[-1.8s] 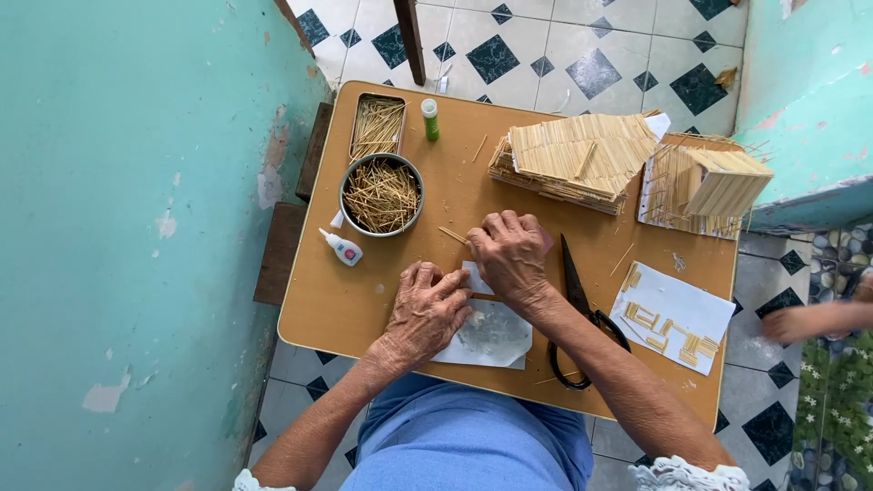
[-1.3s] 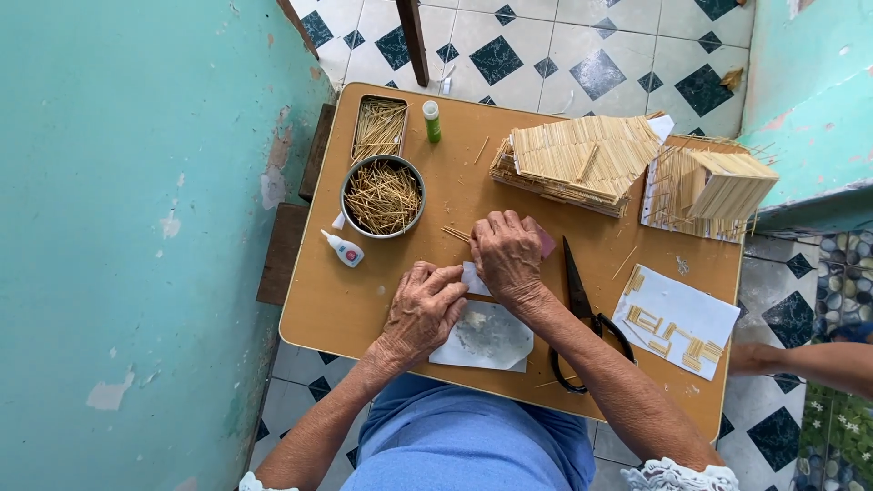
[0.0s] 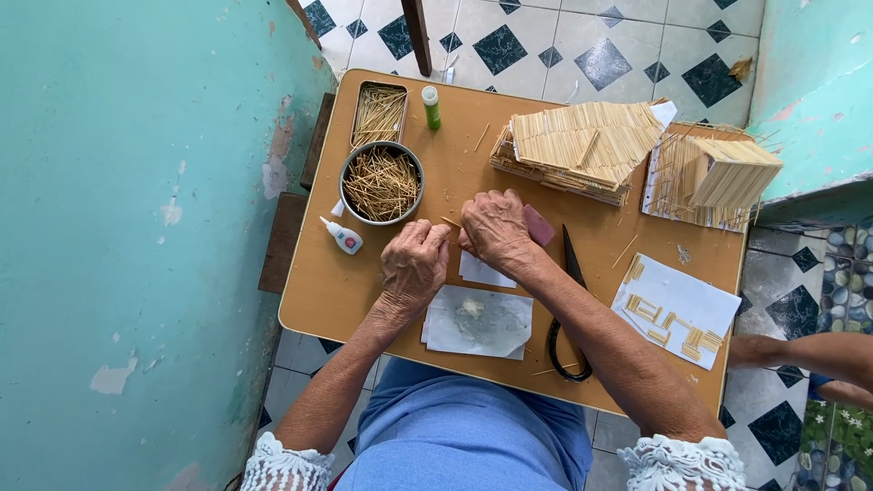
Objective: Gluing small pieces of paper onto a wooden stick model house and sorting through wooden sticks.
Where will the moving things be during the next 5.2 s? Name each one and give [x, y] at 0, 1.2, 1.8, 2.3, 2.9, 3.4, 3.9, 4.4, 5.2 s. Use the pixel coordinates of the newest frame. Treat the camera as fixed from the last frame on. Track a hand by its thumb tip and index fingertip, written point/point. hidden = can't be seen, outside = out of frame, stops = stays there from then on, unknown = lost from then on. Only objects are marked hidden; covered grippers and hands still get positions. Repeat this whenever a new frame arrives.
thin wooden stick: [453, 222] [481, 281] stops
left hand: [444, 243]/[447, 234] [471, 275]/[465, 277] [469, 277]/[461, 283] [467, 276]/[459, 284] [466, 275]/[459, 284] [467, 279]/[460, 282] stops
right hand: [464, 237]/[476, 222] [489, 281]/[497, 280] [496, 281]/[493, 284] [501, 280]/[500, 284] [504, 279]/[501, 284] [505, 281]/[499, 282] [504, 283]/[501, 284] [500, 289]/[501, 287] [505, 283]/[502, 286]

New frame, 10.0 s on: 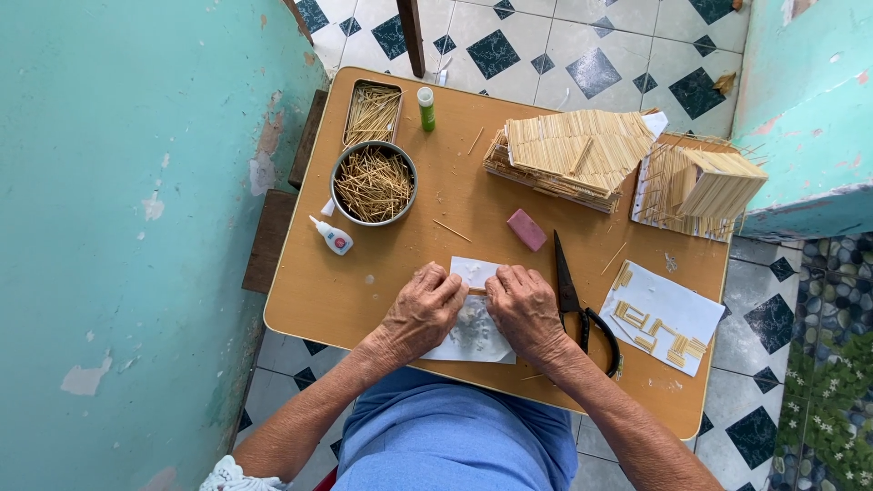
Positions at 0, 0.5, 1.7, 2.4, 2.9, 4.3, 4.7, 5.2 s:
left hand: [459, 296]/[460, 292] [458, 305]/[457, 299] [458, 306]/[460, 295] [460, 305]/[459, 298] [458, 304]/[465, 294] [438, 248]/[444, 243] [432, 252]/[441, 241] [431, 248]/[436, 241]
right hand: [492, 289]/[499, 293] [499, 288]/[501, 292] [509, 301]/[482, 282] [509, 304]/[483, 288] [505, 302]/[483, 283] [513, 259]/[506, 249] [488, 260]/[460, 237] [483, 251]/[467, 236]

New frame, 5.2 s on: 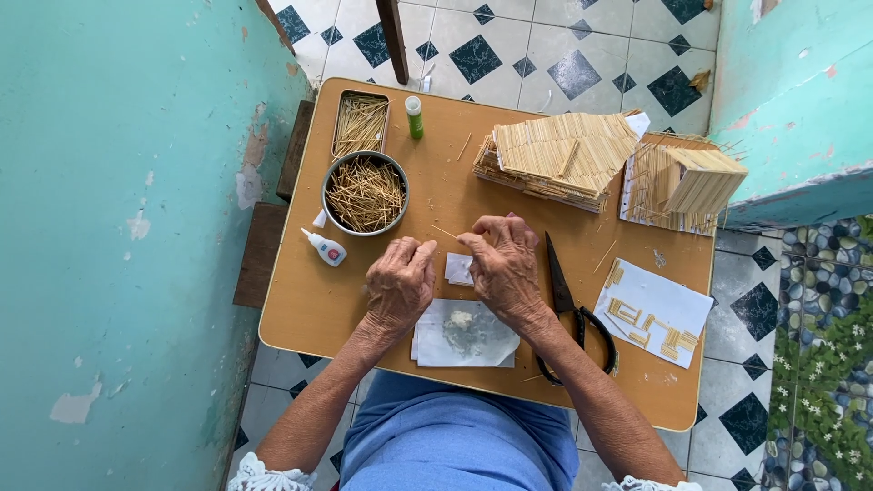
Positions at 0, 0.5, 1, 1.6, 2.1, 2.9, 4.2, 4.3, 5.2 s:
thin wooden stick: [449, 233] [470, 244] [483, 262] [473, 285] [472, 285] [474, 285] [472, 286] [475, 286] [480, 285]
left hand: [427, 256]/[432, 249] [460, 238]/[461, 242] [467, 256]/[474, 262] [451, 286]/[457, 282] [454, 290]/[455, 285] [458, 280]/[453, 291] [459, 280]/[454, 289] [460, 282]/[461, 285] [464, 314]/[481, 300]
right hand: [479, 257]/[462, 243] [484, 248]/[483, 251] [505, 270]/[494, 267] [504, 290]/[496, 287] [500, 292]/[492, 287] [498, 293]/[491, 288] [489, 289]/[492, 292] [490, 289]/[493, 292] [491, 288]/[491, 277]

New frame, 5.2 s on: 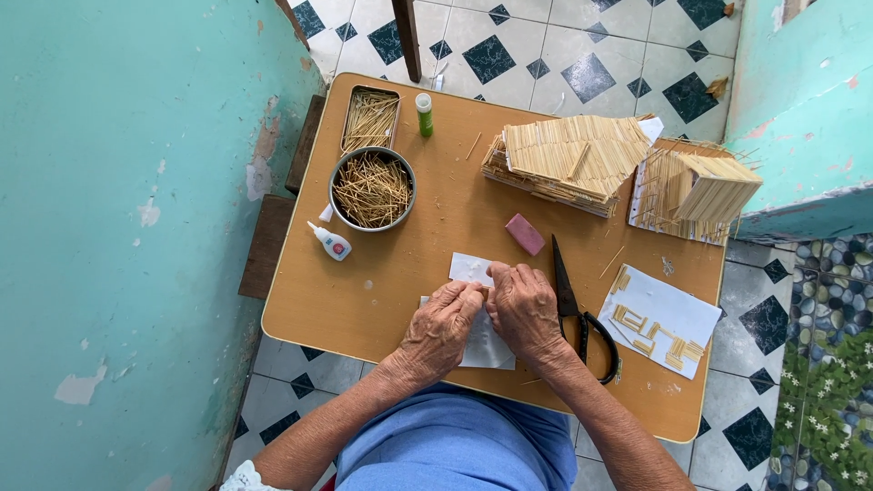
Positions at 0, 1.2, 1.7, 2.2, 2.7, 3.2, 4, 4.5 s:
left hand: [466, 314]/[483, 300] [477, 331]/[483, 303] [470, 326]/[480, 303] [466, 330]/[482, 303] [466, 307]/[475, 298] [444, 292]/[454, 287] [456, 291]/[470, 277] [455, 291]/[467, 274]
right hand: [495, 288]/[495, 277] [497, 307]/[488, 301] [505, 305]/[485, 289] [511, 303]/[492, 289] [505, 290]/[490, 275] [500, 287]/[489, 272] [500, 279]/[489, 272] [497, 281]/[480, 266]

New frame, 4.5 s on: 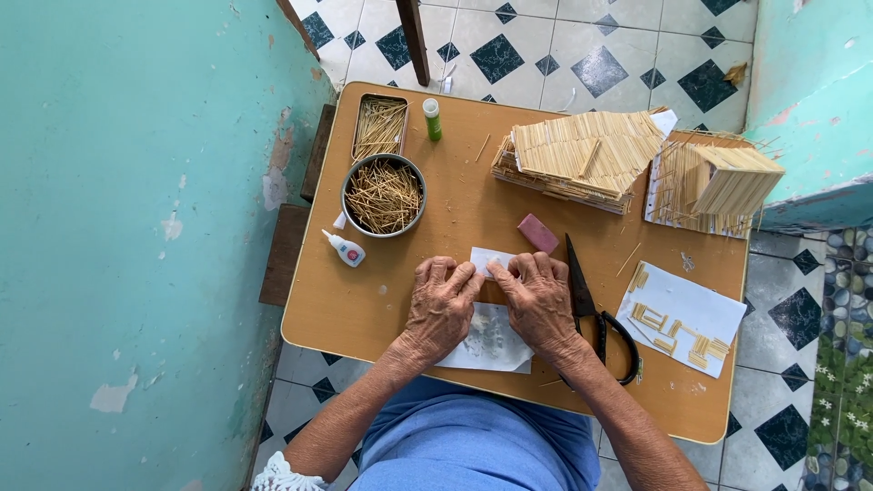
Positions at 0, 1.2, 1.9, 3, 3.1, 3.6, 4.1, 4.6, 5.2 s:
thin wooden stick: hidden hidden hidden hidden hidden hidden [386, 170] [343, 174] [342, 192]
left hand: [468, 295]/[480, 277] [464, 295]/[476, 282] [406, 222]/[393, 194] [387, 222]/[383, 181] [384, 219]/[384, 180] [384, 209]/[381, 187] [369, 188]/[386, 176] [334, 181]/[338, 175] [340, 198]/[336, 190]
right hand: [510, 283]/[493, 268] [525, 283]/[509, 277] [436, 213]/[420, 176] [405, 190]/[396, 160] [404, 188]/[396, 160] [414, 175]/[400, 171] [408, 184]/[394, 172] [360, 199]/[354, 166] [378, 191]/[363, 164]

